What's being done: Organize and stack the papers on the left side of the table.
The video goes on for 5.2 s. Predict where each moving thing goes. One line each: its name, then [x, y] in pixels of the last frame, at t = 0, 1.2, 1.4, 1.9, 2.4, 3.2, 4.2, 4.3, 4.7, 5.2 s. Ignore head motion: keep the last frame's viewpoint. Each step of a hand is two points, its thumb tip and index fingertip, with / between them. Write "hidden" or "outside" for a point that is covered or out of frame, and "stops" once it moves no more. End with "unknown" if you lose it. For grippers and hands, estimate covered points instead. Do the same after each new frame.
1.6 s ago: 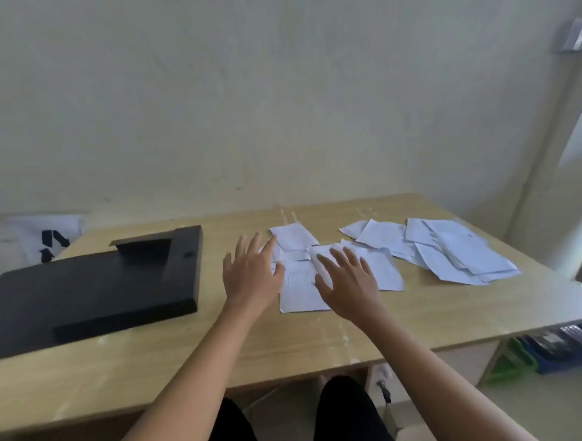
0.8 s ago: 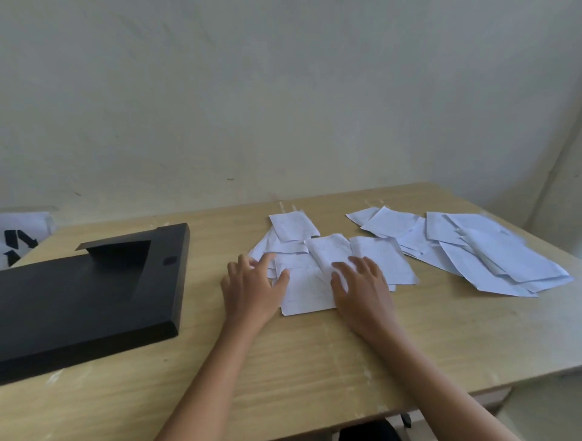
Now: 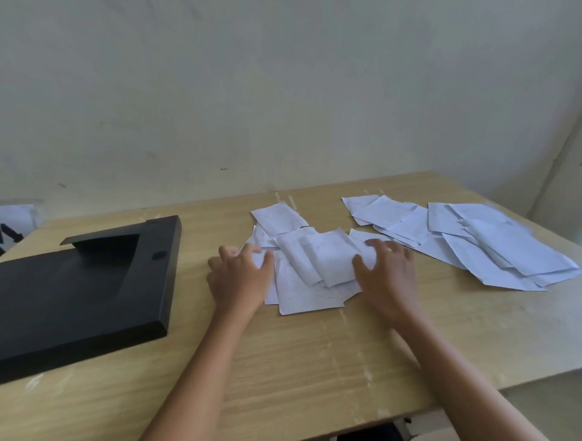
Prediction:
pile of white paper slips: [311, 262] [313, 280] [316, 282] [314, 285] [308, 285] [307, 279] [296, 282] [296, 282] [289, 286] [293, 287]
left hand: [269, 253]/[259, 250] [263, 259]/[261, 239] [281, 264]/[278, 251] [285, 242]/[279, 226] [290, 220]/[287, 244] [272, 236]/[256, 233] [300, 220]/[292, 211] [300, 217]/[287, 217] [298, 222]/[274, 222] [286, 243]/[273, 241]
right hand: [359, 256]/[366, 245] [363, 264]/[366, 248] [373, 264]/[373, 257] [337, 307]/[347, 277] [328, 343]/[323, 275] [352, 264]/[363, 249] [310, 330]/[311, 282] [310, 329]/[312, 282] [310, 329]/[312, 286] [310, 321]/[319, 287]

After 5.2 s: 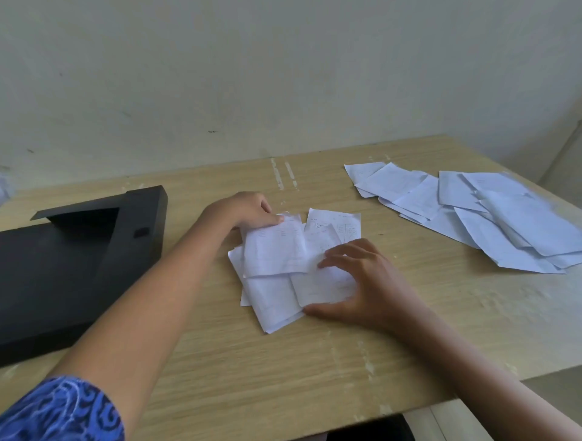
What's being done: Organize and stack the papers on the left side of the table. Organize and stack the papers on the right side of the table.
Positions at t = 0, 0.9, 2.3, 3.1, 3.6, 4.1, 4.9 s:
pile of white paper slips: [289, 266] [309, 259] [256, 262] stops
pile of white paper slips: [473, 214] [473, 214] [473, 214] [462, 209] [478, 207] [480, 206] [479, 213]
left hand: [282, 218]/[268, 214] [292, 245]/[273, 217] [417, 219]/[415, 196] [395, 201]/[371, 189] [438, 210]/[417, 199] [417, 212]/[421, 193] [416, 198]/[419, 186]
right hand: [307, 309]/[318, 269] [335, 222]/[327, 229] [469, 249]/[458, 239] [546, 226]/[561, 218] [524, 224]/[533, 210] [509, 224]/[516, 208] [543, 199]/[540, 191]

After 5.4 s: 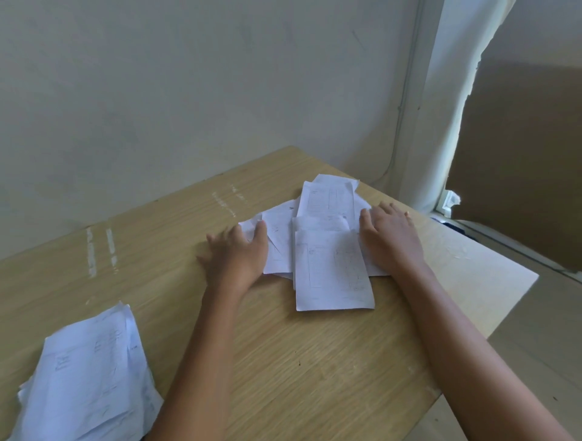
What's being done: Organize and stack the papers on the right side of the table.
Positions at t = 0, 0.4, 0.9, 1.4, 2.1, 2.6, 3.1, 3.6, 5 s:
pile of white paper slips: [320, 242] [315, 247] [317, 247] [314, 253] [322, 253] [321, 261] [319, 264] [318, 265] [340, 277]
left hand: [261, 221]/[243, 230] [262, 223]/[253, 222] [261, 229]/[255, 212] [253, 222]/[248, 210] [247, 222]/[240, 214] [257, 226]/[255, 216] [267, 229]/[274, 215] [264, 191]/[267, 194] [292, 216]/[282, 215]
right hand: [367, 213]/[367, 227] [365, 217]/[362, 213] [350, 215]/[355, 198] [358, 215]/[353, 200] [399, 198]/[408, 186] [345, 216]/[349, 206] [340, 219]/[338, 217] [330, 190]/[320, 190] [354, 302]/[383, 233]

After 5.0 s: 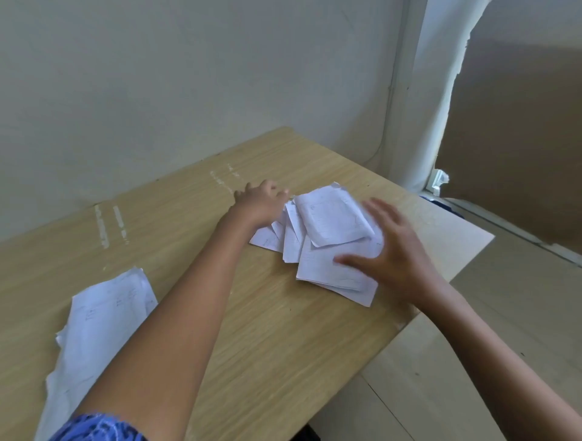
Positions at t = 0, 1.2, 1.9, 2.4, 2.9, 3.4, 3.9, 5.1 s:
pile of white paper slips: [326, 241] [315, 241] [303, 256] [305, 256] [299, 252] [303, 249] [297, 251] [298, 252]
left hand: [284, 191]/[275, 190] [248, 235]/[256, 212] [284, 210]/[306, 200] [322, 323]/[302, 224] [325, 262]/[287, 218] [314, 201]/[308, 187] [314, 198]/[311, 202] [262, 241]/[236, 240]
right hand: [335, 259]/[363, 203] [373, 226]/[356, 208] [346, 255]/[358, 219] [347, 254]/[353, 227] [330, 275]/[345, 234] [302, 317]/[336, 229] [319, 298]/[339, 228] [317, 252]/[334, 234]

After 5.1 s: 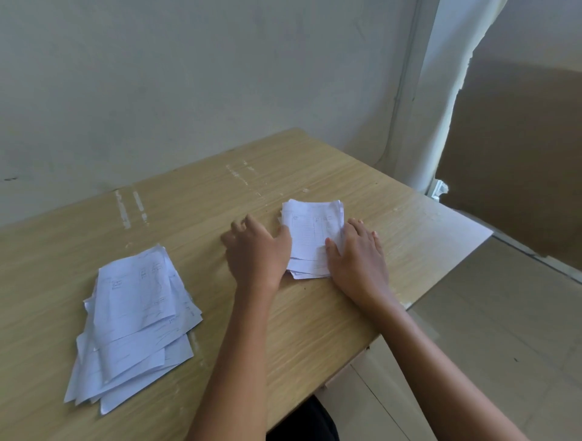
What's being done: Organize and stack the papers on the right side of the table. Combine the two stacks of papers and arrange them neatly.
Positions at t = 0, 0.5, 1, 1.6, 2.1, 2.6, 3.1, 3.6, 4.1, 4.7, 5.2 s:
pile of white paper slips: [135, 323] [135, 323] [135, 323] [135, 323] [135, 323] [135, 323] [112, 357] [94, 373] [114, 358] [105, 351] [110, 351]
pile of white paper slips: [311, 238] [317, 234] [322, 231] [317, 228] [177, 251] [141, 300] [135, 301] [132, 310] [142, 300] [133, 303] [137, 300]
left hand: [279, 226]/[253, 225] [310, 236]/[286, 237] [321, 236]/[294, 231] [313, 229]/[266, 217] [141, 256]/[133, 246] [101, 298]/[99, 313] [133, 305]/[94, 314] [94, 319]/[74, 333] [115, 311]/[100, 304] [112, 324]/[70, 297] [111, 320]/[72, 295]
right hand: [330, 238]/[345, 224] [344, 242]/[341, 240] [336, 238]/[346, 211] [329, 224]/[329, 218] [191, 235]/[186, 233] [148, 259]/[171, 265] [153, 311]/[189, 269] [155, 314]/[189, 271] [154, 311]/[180, 283] [155, 233]/[136, 286] [117, 277]/[160, 278]

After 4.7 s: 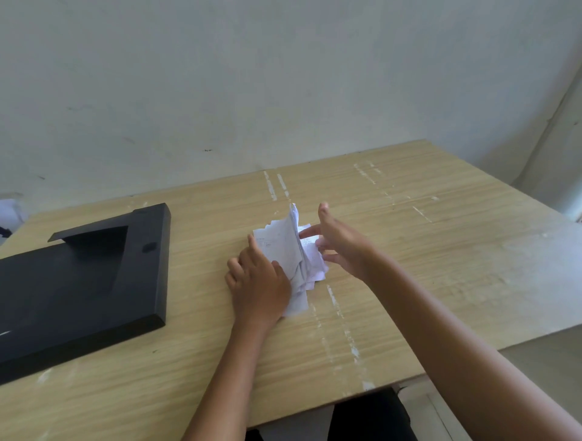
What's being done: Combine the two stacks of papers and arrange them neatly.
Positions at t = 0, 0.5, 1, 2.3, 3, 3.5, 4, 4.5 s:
pile of white paper slips: [296, 273] [295, 275] [277, 221] [256, 223] [266, 211] [256, 209] [246, 203] [252, 199]
pile of white paper slips: [289, 253] [290, 252] [281, 212] [264, 219] [273, 208] [261, 207] [251, 202] [256, 198]
left hand: [269, 265]/[246, 238] [270, 261]/[249, 236] [253, 204]/[246, 197] [217, 212]/[220, 206] [218, 214]/[234, 213] [243, 203]/[228, 195] [246, 208]/[227, 194] [250, 217]/[239, 204]
right hand: [320, 203]/[296, 240] [289, 229]/[304, 242] [299, 208]/[301, 198] [280, 210]/[282, 200] [289, 206]/[292, 193] [273, 202]/[275, 197] [270, 210]/[267, 198] [270, 219]/[268, 206]

